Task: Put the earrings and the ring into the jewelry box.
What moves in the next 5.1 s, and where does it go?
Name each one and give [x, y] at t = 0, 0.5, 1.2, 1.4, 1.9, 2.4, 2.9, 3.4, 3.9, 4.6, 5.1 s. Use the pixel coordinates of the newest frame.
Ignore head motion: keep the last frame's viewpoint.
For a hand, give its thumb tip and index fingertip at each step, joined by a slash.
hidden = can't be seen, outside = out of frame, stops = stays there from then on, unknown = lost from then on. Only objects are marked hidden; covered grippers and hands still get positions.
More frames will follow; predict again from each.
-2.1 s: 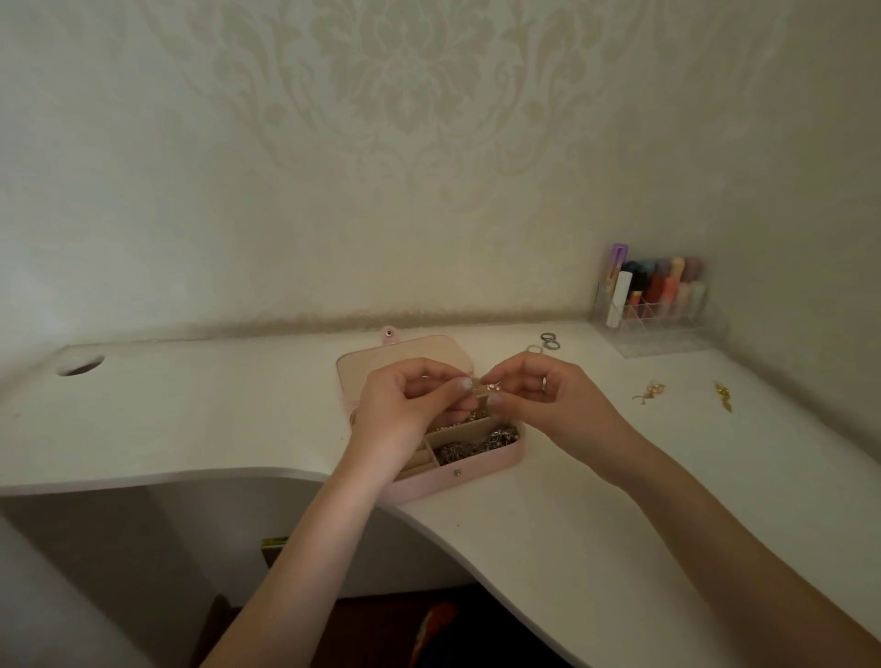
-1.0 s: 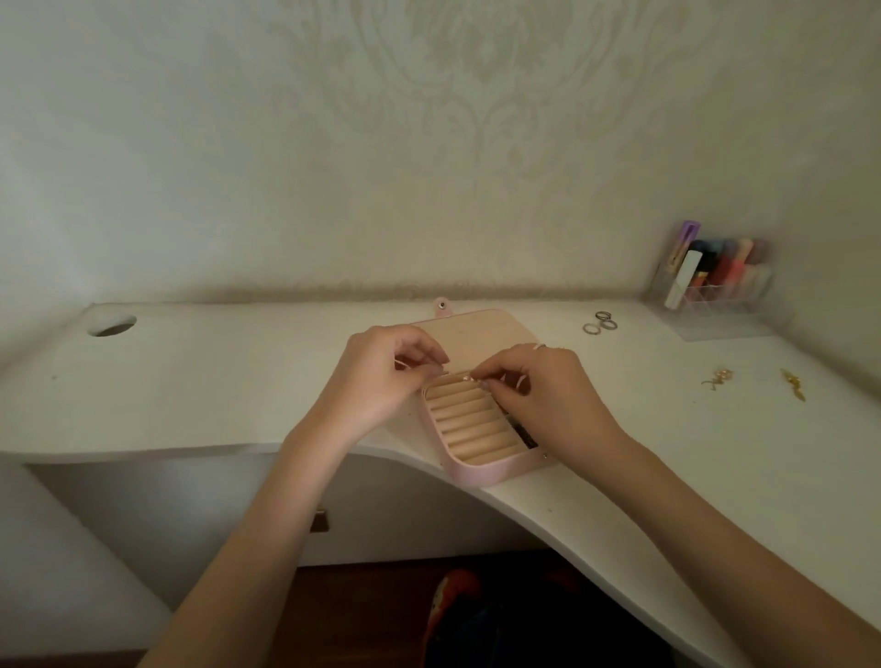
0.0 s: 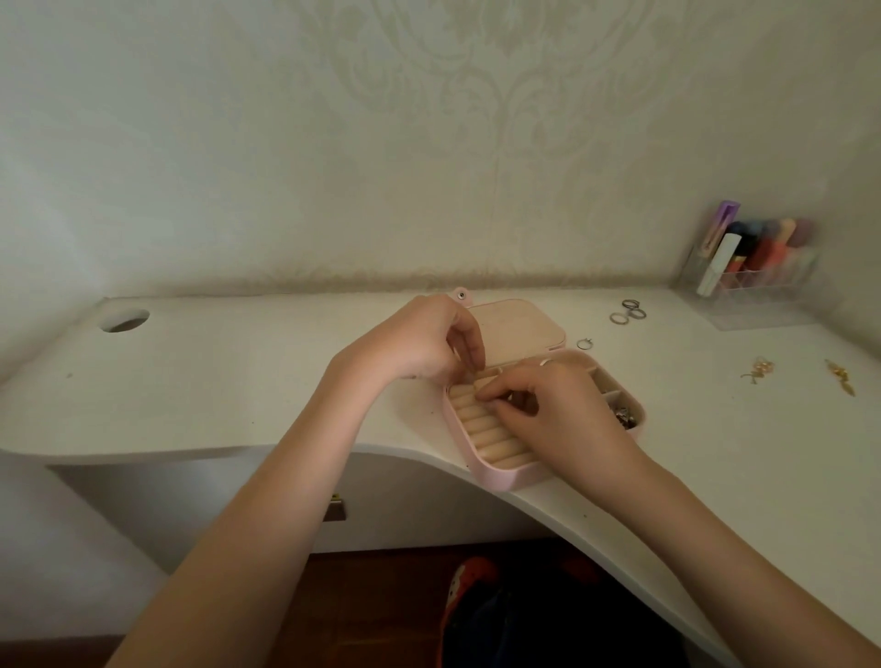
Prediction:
gold flower drop earring: [761, 368] [761, 368] [761, 368] [761, 368] [761, 368] [738, 345] [752, 338] [659, 357] [522, 373] [503, 384] [497, 390]
left hand: [460, 379]/[480, 371] [453, 383]/[474, 368] [554, 356]/[586, 348] [645, 369]/[681, 362] [708, 386]/[735, 377] [709, 343]/[702, 319] [723, 342]/[747, 332] [630, 360]/[640, 358] [491, 372]/[508, 369] [489, 381]/[497, 373] [486, 386]/[486, 371]
right hand: [492, 399]/[471, 395] [492, 407]/[487, 413] [876, 371]/[857, 353] [829, 363]/[814, 347] [821, 353]/[811, 348] [733, 346]/[726, 332] [741, 341]/[743, 318] [669, 355]/[658, 338] [546, 367]/[519, 359] [526, 381]/[499, 378] [518, 390]/[501, 401]

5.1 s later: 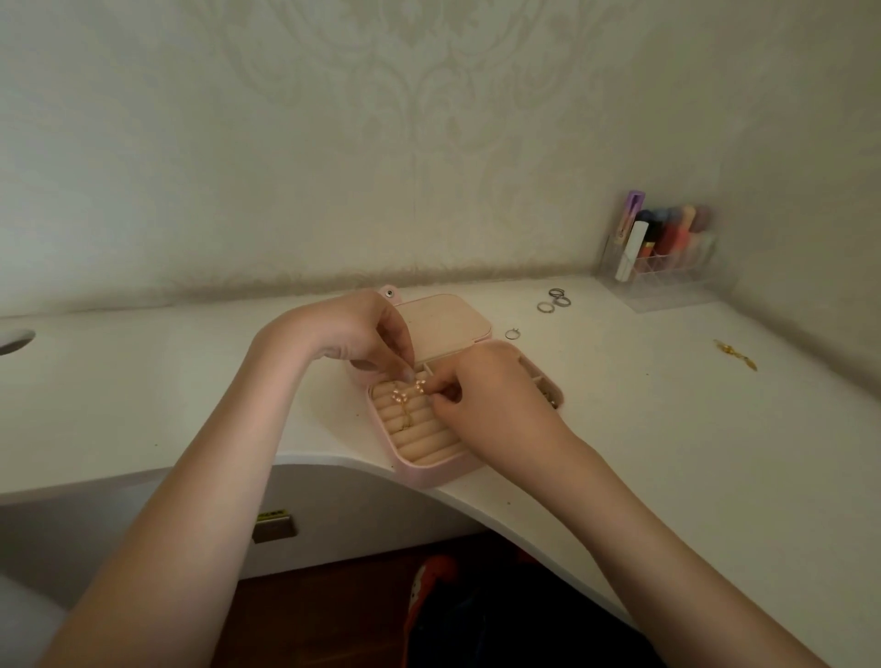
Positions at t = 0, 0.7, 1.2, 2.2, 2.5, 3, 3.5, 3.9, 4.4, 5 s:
gold leaf pendant earring: [735, 354] [735, 354] [735, 354] [735, 354] [708, 353] [700, 343] [690, 347] [693, 360] [692, 355] [621, 360]
left hand: [412, 384]/[410, 369] [409, 384]/[416, 361] [394, 387]/[407, 365] [461, 337]/[463, 329] [580, 322]/[594, 315] [683, 368]/[679, 354] [665, 346]/[669, 348] [662, 363]/[673, 343] [678, 367]/[685, 362] [608, 355]/[614, 351]
right hand: [439, 385]/[425, 397] [551, 389]/[538, 363] [695, 395]/[688, 376] [750, 361]/[754, 348] [718, 351]/[714, 358] [704, 335]/[697, 338] [701, 345]/[681, 339] [702, 346]/[673, 338] [704, 343]/[675, 337] [642, 366]/[636, 358]

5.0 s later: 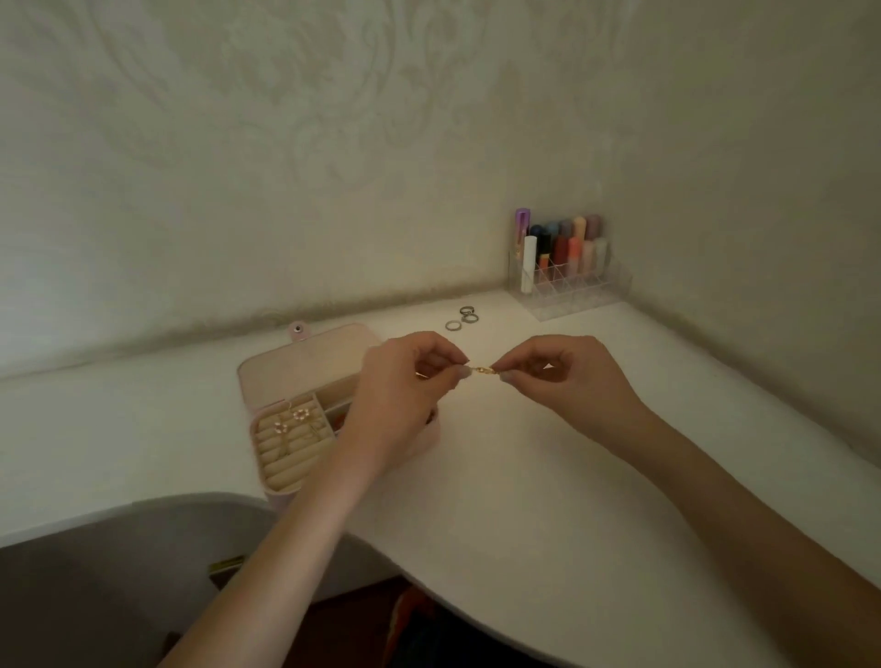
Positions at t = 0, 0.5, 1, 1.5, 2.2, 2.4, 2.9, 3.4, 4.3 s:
pink jewelry box: [325, 413] [325, 413] [325, 413] [325, 413] [325, 413] [325, 413] [332, 400] [336, 399] [347, 398]
gold leaf pendant earring: [483, 370] [283, 422] [290, 440] [288, 454] [297, 455] stops
silver ring: [453, 325] [453, 325] [453, 325] [453, 325] [453, 325] [453, 325] [453, 325] [453, 325] [433, 324]
left hand: [468, 368]/[469, 363] [263, 422]/[267, 422] [273, 445]/[269, 439] [279, 452]/[276, 440] [254, 390]/[252, 391] [260, 367]/[245, 360] [281, 370]/[230, 331] [262, 357]/[272, 336] [300, 393]/[297, 336]
right hand: [502, 374]/[492, 368] [301, 414]/[289, 412] [303, 434]/[287, 435] [290, 466]/[288, 469] [385, 332]/[379, 350] [425, 345]/[419, 339] [368, 336]/[361, 321] [439, 309]/[423, 296] [430, 323]/[418, 307]

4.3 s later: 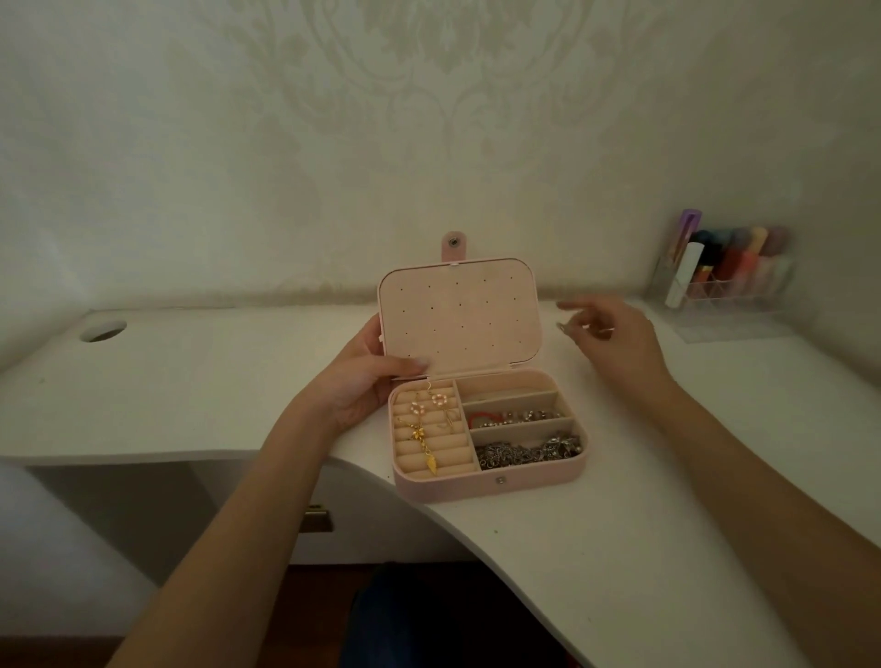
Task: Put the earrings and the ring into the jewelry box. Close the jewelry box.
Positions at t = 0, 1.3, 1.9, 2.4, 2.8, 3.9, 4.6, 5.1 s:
pink jewelry box: [478, 393] [471, 384] [472, 386] [472, 383] [473, 384] [473, 385] [467, 373] [472, 373]
silver ring: [567, 326] [495, 384] [495, 384] [495, 384] [495, 384] hidden hidden hidden
dark silver ring: hidden [601, 341] [510, 369] [513, 382] [513, 382] hidden hidden hidden
dark silver ring: [595, 318] [595, 318] [595, 318] [595, 318] [597, 326] [471, 381] hidden hidden
left hand: [426, 376]/[426, 316] [421, 364]/[431, 322] [420, 364]/[430, 322] [423, 368]/[430, 320] [422, 366]/[429, 321] [420, 364]/[427, 320] [374, 348]/[380, 294] [433, 381]/[411, 287]
right hand: [564, 325]/[555, 305] [603, 337]/[604, 340] [514, 371]/[513, 365] [598, 338]/[602, 300] [594, 337]/[594, 327] [474, 380]/[472, 379] [532, 335]/[521, 317] [522, 328]/[499, 318]

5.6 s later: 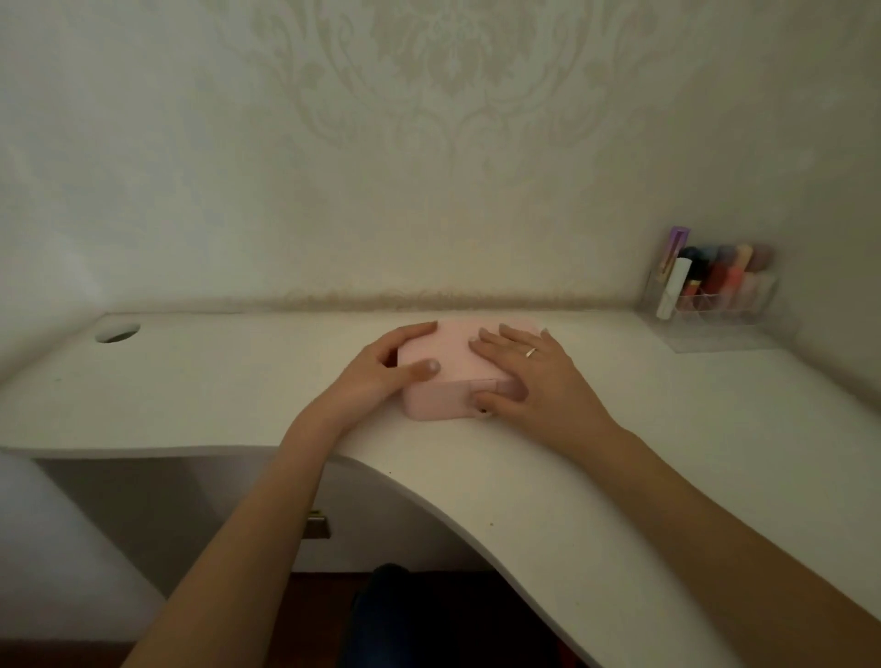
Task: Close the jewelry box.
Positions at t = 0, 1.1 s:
pink jewelry box: [468, 365] [560, 317]
left hand: [446, 367]/[439, 323] [534, 339]/[497, 299]
right hand: [465, 393]/[468, 333] [591, 348]/[564, 293]

